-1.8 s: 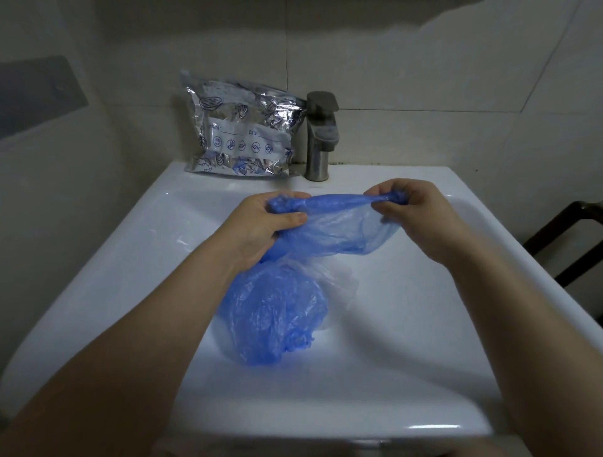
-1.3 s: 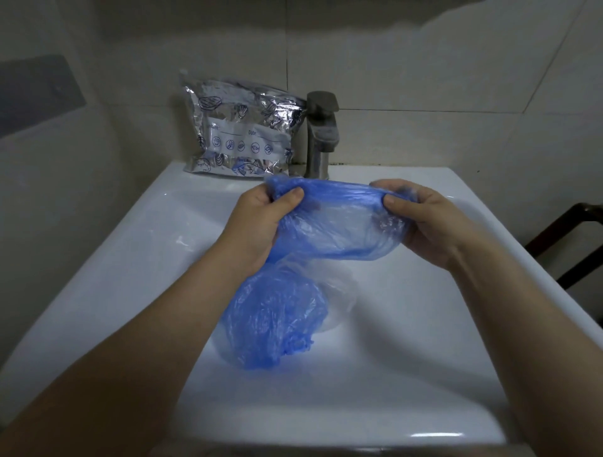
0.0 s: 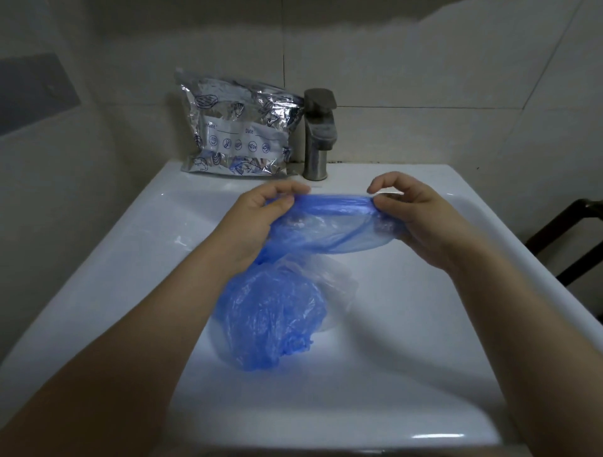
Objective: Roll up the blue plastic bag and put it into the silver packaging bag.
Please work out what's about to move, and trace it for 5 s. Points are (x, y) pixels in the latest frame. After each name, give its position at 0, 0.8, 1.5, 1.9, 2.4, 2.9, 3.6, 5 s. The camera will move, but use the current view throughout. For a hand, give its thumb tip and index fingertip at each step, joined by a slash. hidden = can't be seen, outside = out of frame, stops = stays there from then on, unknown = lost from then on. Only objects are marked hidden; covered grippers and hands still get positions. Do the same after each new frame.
blue plastic bag: (333, 222) (333, 234) (329, 230) (330, 231) (338, 232) (326, 221) (315, 214) (303, 203)
left hand: (291, 200)/(310, 191) (310, 225)/(319, 211) (312, 231)/(318, 212) (305, 224)/(307, 221) (299, 225)/(323, 235) (307, 235)/(297, 222) (289, 201)/(275, 180) (328, 230)/(328, 226)
right hand: (371, 201)/(368, 195) (359, 233)/(356, 233) (345, 233)/(353, 229) (353, 225)/(351, 227) (366, 225)/(359, 229) (346, 229)/(349, 221) (342, 228)/(344, 234) (316, 250)/(333, 245)

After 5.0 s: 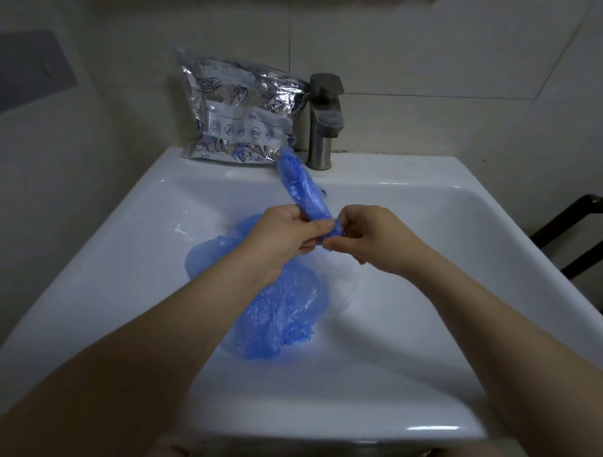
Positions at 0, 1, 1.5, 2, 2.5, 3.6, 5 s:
blue plastic bag: (307, 191) (330, 205) (320, 196) (337, 217) (344, 234) (314, 193) hidden
silver printed packaging bag: (243, 112) (243, 112) (243, 112) (243, 112) (243, 112) (243, 112) (234, 101)
left hand: (332, 220)/(332, 215) (332, 218)/(349, 220) (331, 207)/(342, 206) (332, 217)/(337, 224) (340, 239)/(336, 239) (308, 192)/(318, 185) (236, 86)/(234, 91)
right hand: (319, 240)/(337, 235) (334, 218)/(344, 215) (334, 214)/(329, 207) (335, 219)/(344, 227) (347, 215)/(343, 209) (335, 205)/(312, 183) (247, 74)/(253, 82)

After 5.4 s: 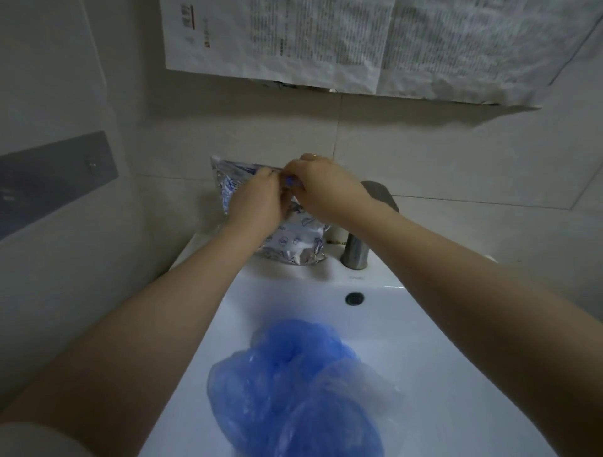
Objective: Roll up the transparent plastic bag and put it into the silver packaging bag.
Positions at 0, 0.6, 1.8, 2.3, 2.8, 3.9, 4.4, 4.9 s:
silver printed packaging bag: (276, 215) (289, 220) (291, 233) stops
transparent plastic bag: (352, 396) (352, 396) (382, 329) (360, 294) (370, 309) (367, 293) (379, 309) (362, 309)
left hand: (285, 188)/(281, 184) (292, 189)/(294, 195) (395, 328)/(394, 330) (355, 279)/(364, 288) (376, 324)/(376, 314) (316, 282)/(315, 290) (308, 282)/(321, 287) (309, 273)/(344, 279)
right hand: (292, 183)/(284, 176) (322, 336)/(321, 321) (432, 282)/(424, 299) (435, 292)/(436, 270) (410, 306)/(395, 312) (467, 304)/(460, 294) (519, 321)/(506, 323) (452, 340)/(462, 340)

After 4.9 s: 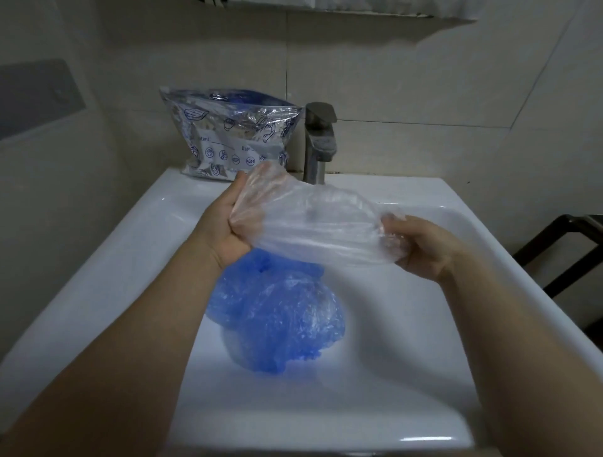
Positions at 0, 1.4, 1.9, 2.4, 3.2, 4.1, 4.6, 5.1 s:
transparent plastic bag: (316, 219) (322, 175) (319, 162) (335, 171) (339, 171) (341, 271) (334, 246) (336, 252)
left hand: (253, 170)/(279, 170) (291, 189)/(307, 178) (294, 177)/(304, 172) (311, 216)/(319, 213) (307, 215)/(309, 217) (303, 211)/(302, 238) (304, 219)/(308, 202) (306, 220)/(309, 222)
right hand: (374, 222)/(381, 220) (292, 250)/(292, 247) (334, 218)/(332, 222) (352, 220)/(347, 218) (348, 216)/(348, 214) (374, 196)/(361, 243) (361, 216)/(354, 205) (367, 216)/(367, 222)

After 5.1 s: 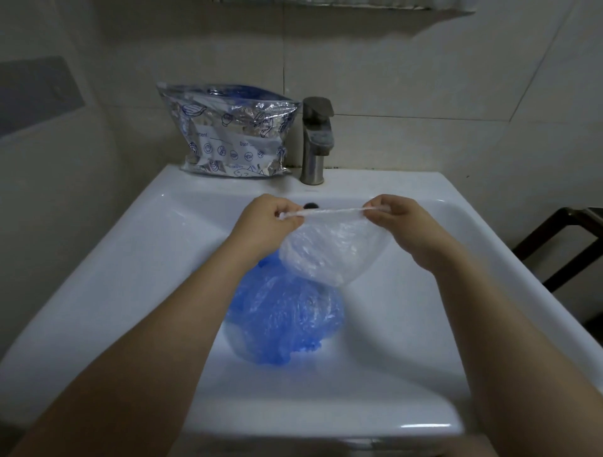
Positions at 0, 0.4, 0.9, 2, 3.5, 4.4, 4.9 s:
transparent plastic bag: (334, 245) (338, 236) (345, 230) (337, 233) (336, 224) stops
left hand: (304, 214)/(306, 216) (301, 205)/(311, 189) (324, 208)/(321, 195) (304, 216)/(321, 208) (314, 218)/(319, 213) (313, 219)/(321, 212) (306, 226)/(323, 230)
right hand: (364, 210)/(363, 216) (377, 208)/(372, 193) (361, 202)/(363, 191) (378, 214)/(368, 210) (365, 205)/(357, 210) (366, 216)/(360, 215) (356, 215)/(355, 222)

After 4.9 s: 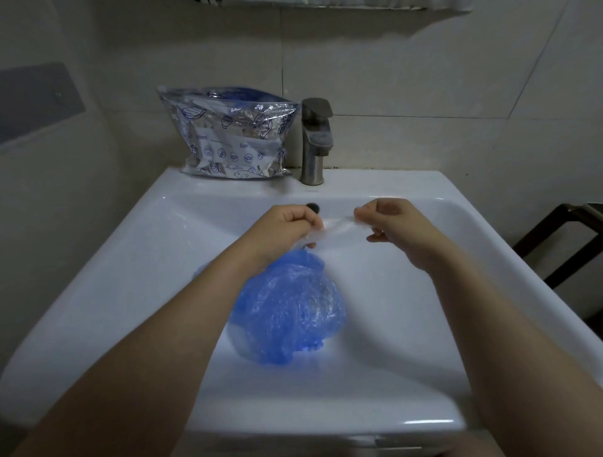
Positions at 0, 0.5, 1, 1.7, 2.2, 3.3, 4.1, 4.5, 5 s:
transparent plastic bag: (338, 228) (335, 216) (337, 214) (315, 214) (310, 210) (315, 225) (318, 215) (315, 218) (318, 231)
left hand: (307, 227)/(324, 230) (315, 230)/(321, 211) (304, 217)/(314, 201) (276, 206)/(276, 178) (268, 192)/(281, 188) (308, 218)/(292, 193) (309, 211)/(313, 198) (310, 202)/(311, 196) (319, 219)/(313, 215)
right hand: (356, 215)/(356, 221) (359, 218)/(362, 217) (372, 211)/(374, 216) (361, 228)/(357, 222) (344, 231)/(333, 231) (328, 226)/(324, 236) (324, 237)/(313, 205) (324, 222)/(321, 223) (320, 232)/(329, 227)

